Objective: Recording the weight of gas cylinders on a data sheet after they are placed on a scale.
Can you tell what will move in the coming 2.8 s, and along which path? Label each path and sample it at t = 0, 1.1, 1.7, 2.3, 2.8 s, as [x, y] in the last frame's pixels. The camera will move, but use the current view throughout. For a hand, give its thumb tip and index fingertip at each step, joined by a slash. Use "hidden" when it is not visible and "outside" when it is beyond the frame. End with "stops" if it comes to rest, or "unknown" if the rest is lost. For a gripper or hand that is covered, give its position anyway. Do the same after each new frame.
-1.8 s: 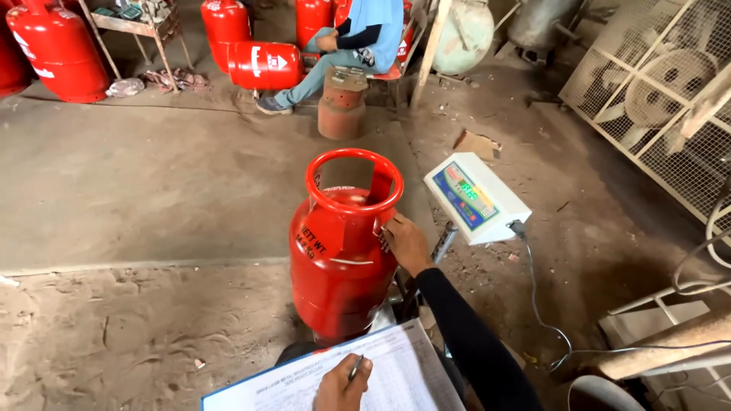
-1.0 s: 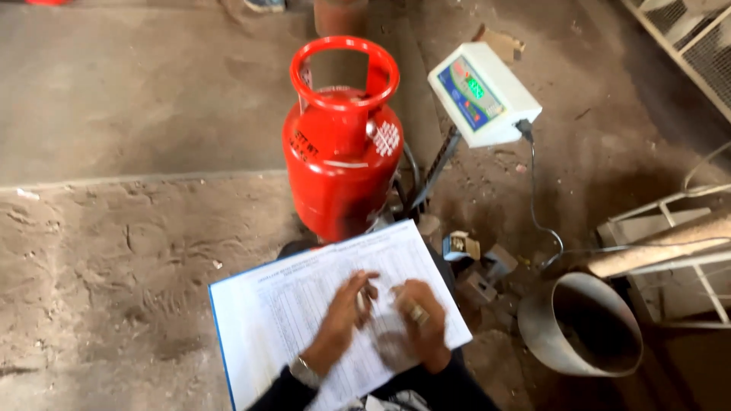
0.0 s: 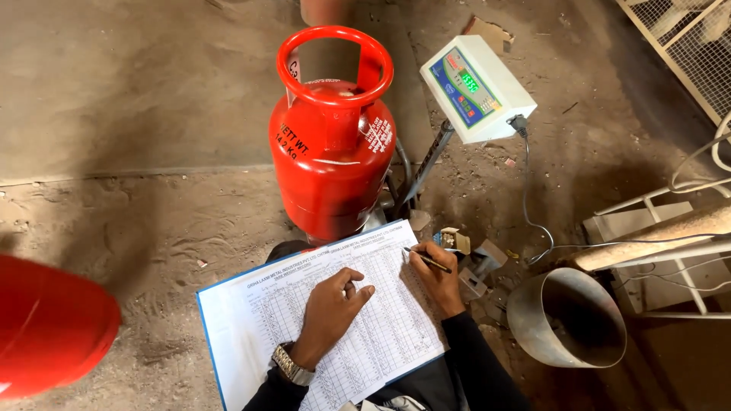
dark ballpoint pen: [428, 260] [436, 258] [449, 266] [364, 321] [355, 303]
left hand: [371, 289]/[361, 280] [371, 291]/[361, 282] [371, 289]/[360, 279] [360, 294]/[372, 295] [334, 249]/[348, 253]
right hand: [412, 252]/[412, 253] [418, 251]/[421, 259] [434, 255]/[431, 264] [365, 325]/[357, 300] [373, 323]/[368, 291]

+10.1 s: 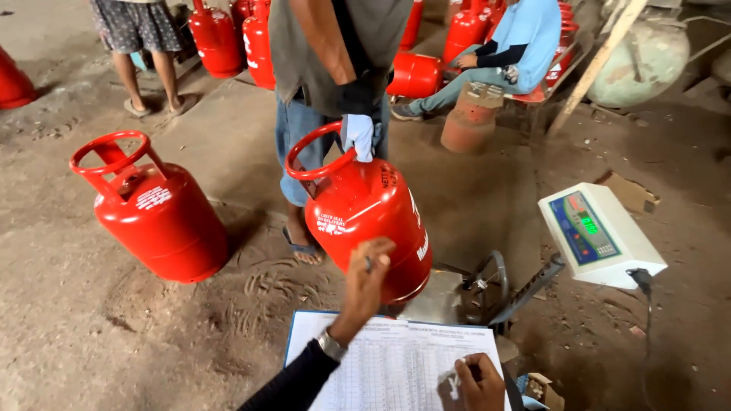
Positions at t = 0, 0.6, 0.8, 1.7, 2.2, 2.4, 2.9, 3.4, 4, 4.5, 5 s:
dark ballpoint pen: [369, 264] [446, 191] [449, 193] [412, 316] [404, 322] [404, 319] [398, 326] [383, 340] [404, 331] [419, 365] outside
small white chalk piece: hidden hidden hidden hidden [464, 348] [466, 347] [502, 291] [482, 247] [485, 235] hidden hidden
red gas cylinder: [371, 228] [438, 246] [442, 250] [440, 241] stops
left hand: [386, 257]/[389, 243] [455, 194]/[450, 189] [461, 196]/[455, 189] [423, 311]/[428, 325] [418, 322]/[422, 336] [418, 319]/[422, 334] [411, 329]/[416, 338] [400, 343]/[400, 347] [416, 332]/[413, 347] [419, 335]/[442, 346] [434, 408]/[428, 389]
right hand: [460, 360]/[465, 364] [456, 357]/[462, 361] [455, 357]/[462, 365] [460, 355]/[457, 350] [464, 355]/[461, 347] [466, 355]/[464, 347] [503, 298]/[501, 290] [481, 251]/[484, 247] [485, 239]/[487, 239] [435, 368]/[439, 355] outside

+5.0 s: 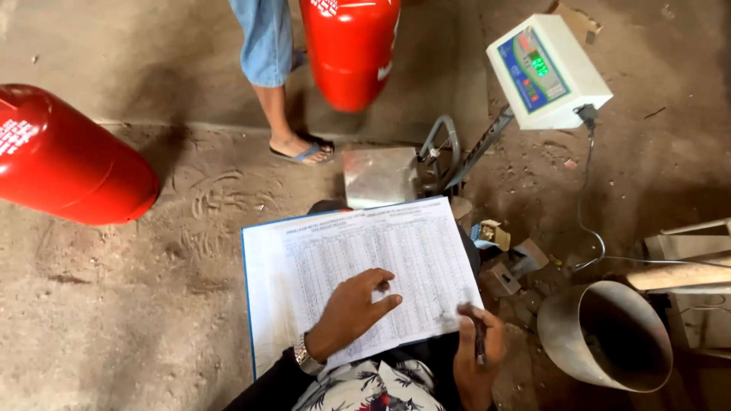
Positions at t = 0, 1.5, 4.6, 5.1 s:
dark ballpoint pen: [479, 338] [395, 345] hidden hidden
blue folder of data sheets: [363, 285] [343, 297] [359, 239] [359, 239]
red gas cylinder: [69, 158] [69, 158] [388, 122] [382, 120]
left hand: [399, 298]/[391, 281] [310, 291]/[297, 258] [404, 53]/[381, 38] [412, 50]/[384, 50]
right hand: [461, 318]/[468, 312] [366, 365]/[349, 341] unknown

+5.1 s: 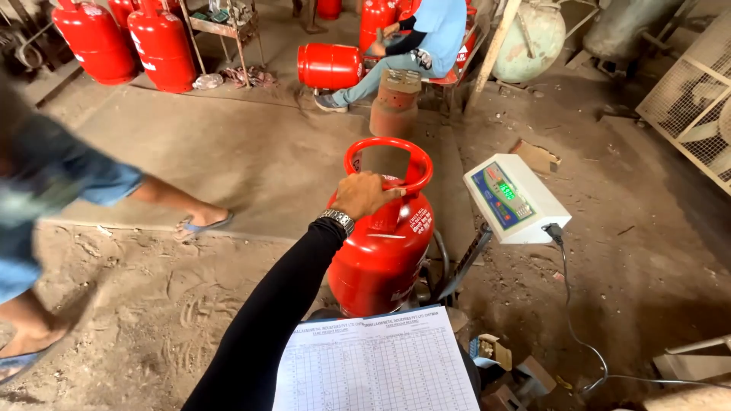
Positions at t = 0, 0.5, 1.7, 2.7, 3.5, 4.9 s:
dark ballpoint pen: hidden [359, 321] [351, 358] [332, 400] outside outside
blue folder of data sheets: [375, 368] [375, 368] [375, 368] [375, 368] [353, 410] [352, 410]
left hand: [404, 193]/[381, 191] [360, 286]/[365, 297] [366, 355]/[366, 363] [327, 371]/[360, 369] [281, 410]/[273, 389] [374, 406]/[370, 349]

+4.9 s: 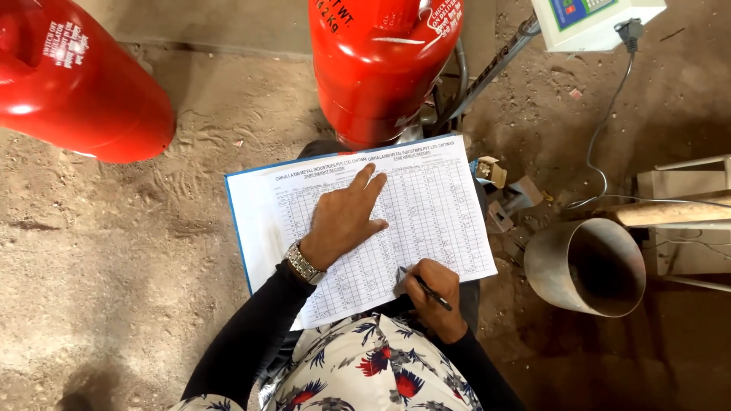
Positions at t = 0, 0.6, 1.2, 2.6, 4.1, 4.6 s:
dark ballpoint pen: [427, 289] [427, 285] [434, 284] [391, 139] [393, 155] [386, 153]
blue folder of data sheets: [360, 232] [362, 230] [364, 236] [347, 215] stops
left hand: [385, 229]/[381, 175] [385, 228]/[381, 176] [387, 223]/[378, 178] [404, 138]/[404, 154] [408, 163]/[403, 172] [396, 157]/[394, 166]
right hand: [408, 275]/[414, 278] [411, 270]/[418, 275] [416, 272]/[420, 277] [348, 267]/[342, 254] [403, 137]/[401, 139] [405, 135]/[402, 135]

